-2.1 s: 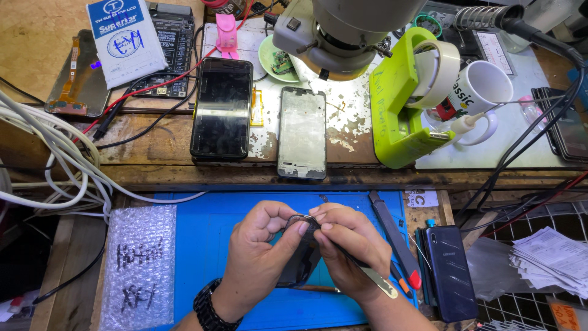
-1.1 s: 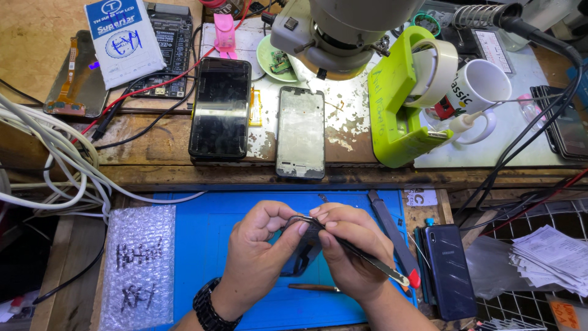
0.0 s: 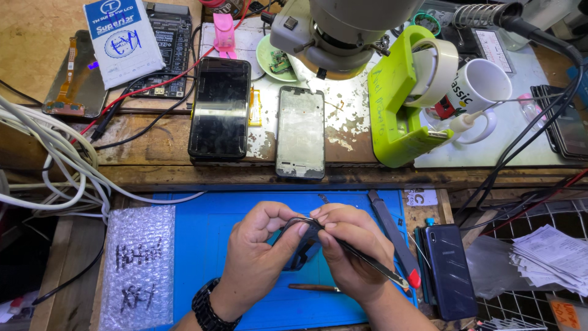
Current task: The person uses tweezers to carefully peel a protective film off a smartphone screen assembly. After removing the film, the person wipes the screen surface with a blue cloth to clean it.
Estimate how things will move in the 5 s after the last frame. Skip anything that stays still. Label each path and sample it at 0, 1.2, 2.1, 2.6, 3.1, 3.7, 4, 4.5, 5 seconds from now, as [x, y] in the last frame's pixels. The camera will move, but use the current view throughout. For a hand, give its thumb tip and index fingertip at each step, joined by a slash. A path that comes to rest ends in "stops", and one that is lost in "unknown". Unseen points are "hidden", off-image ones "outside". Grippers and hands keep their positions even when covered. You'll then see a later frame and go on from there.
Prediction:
metal tweezers: [361, 255] [370, 250] [341, 250] [333, 250] [338, 238] [344, 235] [348, 232] [353, 232] [366, 224]
left hand: [302, 228]/[298, 219] [300, 225]/[297, 216] [310, 251]/[304, 239] [307, 248]/[301, 237] [308, 245]/[299, 235] stops
right hand: [319, 234]/[331, 224] [331, 226]/[340, 216] [317, 242]/[317, 231] [315, 239]/[315, 230] [312, 237]/[317, 229] [316, 238]/[321, 231] [317, 238]/[323, 233] [321, 236]/[326, 232] [331, 228]/[332, 224]

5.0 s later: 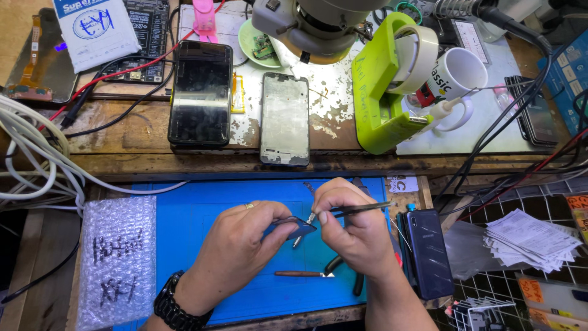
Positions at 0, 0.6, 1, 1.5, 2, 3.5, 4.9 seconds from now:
metal tweezers: [354, 211] [361, 201] [356, 211] [356, 214] stops
left hand: [295, 230]/[286, 220] [278, 210]/[278, 204] [276, 208]/[275, 202] [277, 209]/[277, 205] stops
right hand: [319, 215]/[321, 211] [320, 207]/[324, 189] [316, 213]/[318, 198] [313, 213]/[315, 201] [310, 212]/[312, 200] [313, 213]/[318, 201] [308, 213]/[314, 201]

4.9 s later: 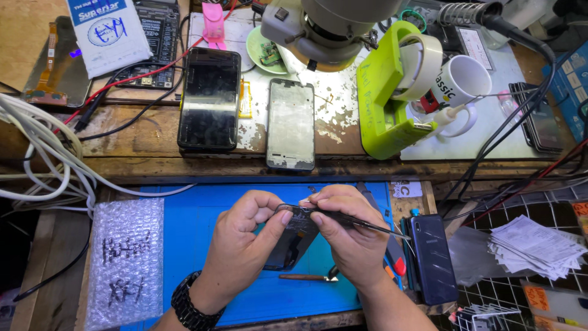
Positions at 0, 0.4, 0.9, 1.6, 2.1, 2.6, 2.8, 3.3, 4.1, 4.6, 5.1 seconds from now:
metal tweezers: [360, 222] [359, 224] [373, 222] [364, 234] [361, 231] [362, 230] [360, 231] [367, 233] [363, 236] stops
right hand: [314, 219]/[320, 207] [314, 217]/[320, 205] [326, 215]/[333, 203] [314, 219]/[322, 210] stops

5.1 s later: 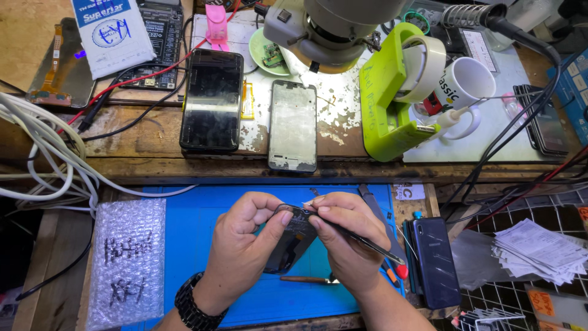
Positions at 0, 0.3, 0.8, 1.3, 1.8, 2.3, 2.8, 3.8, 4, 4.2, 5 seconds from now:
metal tweezers: [359, 238] [359, 237] [368, 237] [363, 245] [360, 247] [357, 253] [357, 253] [364, 248] [365, 247] [368, 248] [352, 259]
right hand: [310, 219]/[319, 210] [309, 219]/[318, 210] [319, 220]/[331, 210] [312, 223]/[321, 214] [311, 223]/[321, 216] [310, 229]/[316, 222] [311, 225]/[318, 221] [316, 222]/[327, 217] [317, 223]/[328, 216] [319, 225]/[329, 217] [306, 230]/[311, 226]

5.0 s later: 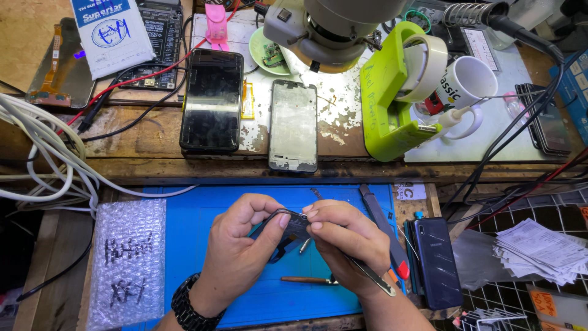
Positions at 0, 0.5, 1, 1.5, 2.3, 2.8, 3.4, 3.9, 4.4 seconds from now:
metal tweezers: [354, 259] [350, 264] [354, 260] [357, 254] [356, 255] [352, 267] [346, 248] [335, 246] [334, 244]
left hand: [285, 219]/[282, 211] [286, 218]/[283, 212] [289, 218]/[286, 213] [289, 219]/[286, 214] [293, 225]/[288, 209] [299, 232]/[297, 223] [287, 218]/[288, 215] [283, 217]/[284, 213] [281, 214]/[283, 210]
right hand: [308, 230]/[313, 226] [305, 229]/[310, 225] [309, 229]/[315, 225] [313, 226]/[318, 221] [311, 229]/[318, 224] [304, 239]/[313, 234] [316, 219]/[317, 207] [306, 218]/[307, 210] [304, 216]/[307, 208]

